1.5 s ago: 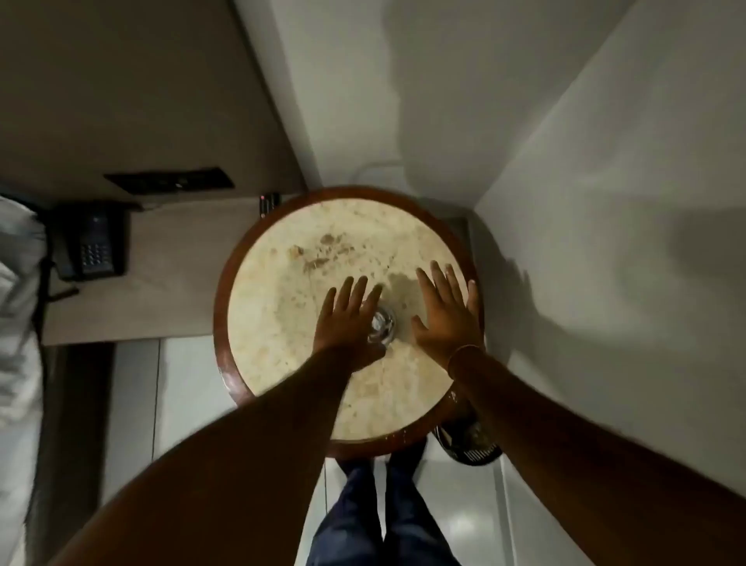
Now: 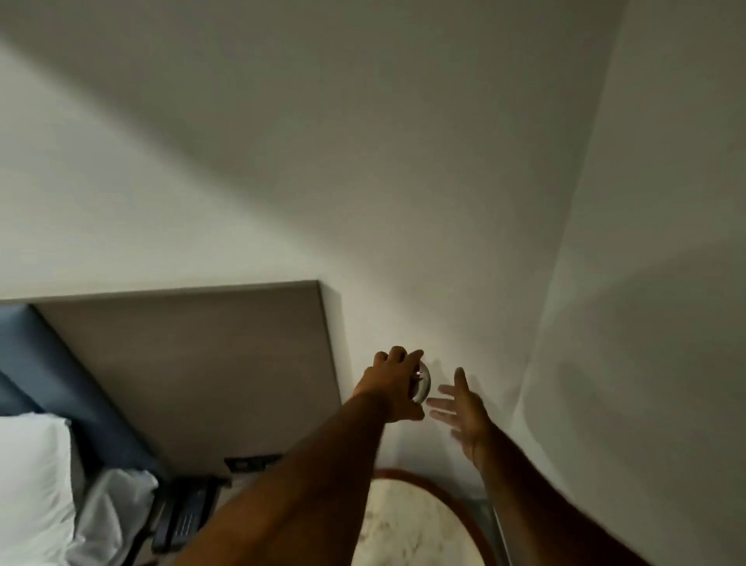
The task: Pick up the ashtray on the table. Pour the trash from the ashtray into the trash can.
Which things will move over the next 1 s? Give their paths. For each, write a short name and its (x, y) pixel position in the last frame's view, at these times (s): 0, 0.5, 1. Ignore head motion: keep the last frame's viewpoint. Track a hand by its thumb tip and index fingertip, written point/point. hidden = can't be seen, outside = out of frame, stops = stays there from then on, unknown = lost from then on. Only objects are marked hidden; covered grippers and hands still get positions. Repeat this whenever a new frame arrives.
steel ashtray lid with center hole: (416, 382) (427, 305) (405, 293)
steel ashtray bowl: (420, 384) (422, 322) (443, 335)
left hand: (421, 414)/(419, 349) (439, 323)/(434, 284) (431, 311)/(398, 267)
right hand: (457, 370)/(433, 392) (442, 291)/(412, 298) (461, 311)/(429, 321)

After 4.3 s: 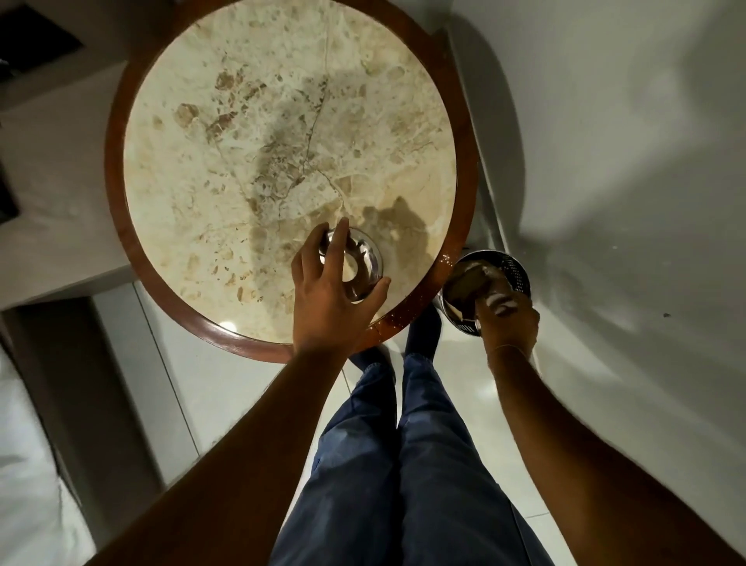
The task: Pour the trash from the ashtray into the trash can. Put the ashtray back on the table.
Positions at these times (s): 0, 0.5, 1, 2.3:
steel ashtray lid with center hole: (350, 264) (280, 177) outside (308, 174)
steel ashtray bowl: (500, 302) (522, 161) outside (311, 176)
left hand: (384, 282)/(341, 224) (347, 201)/(247, 105) unknown
right hand: (476, 301)/(500, 297) (594, 120)/(504, 140) outside (373, 136)/(379, 129)

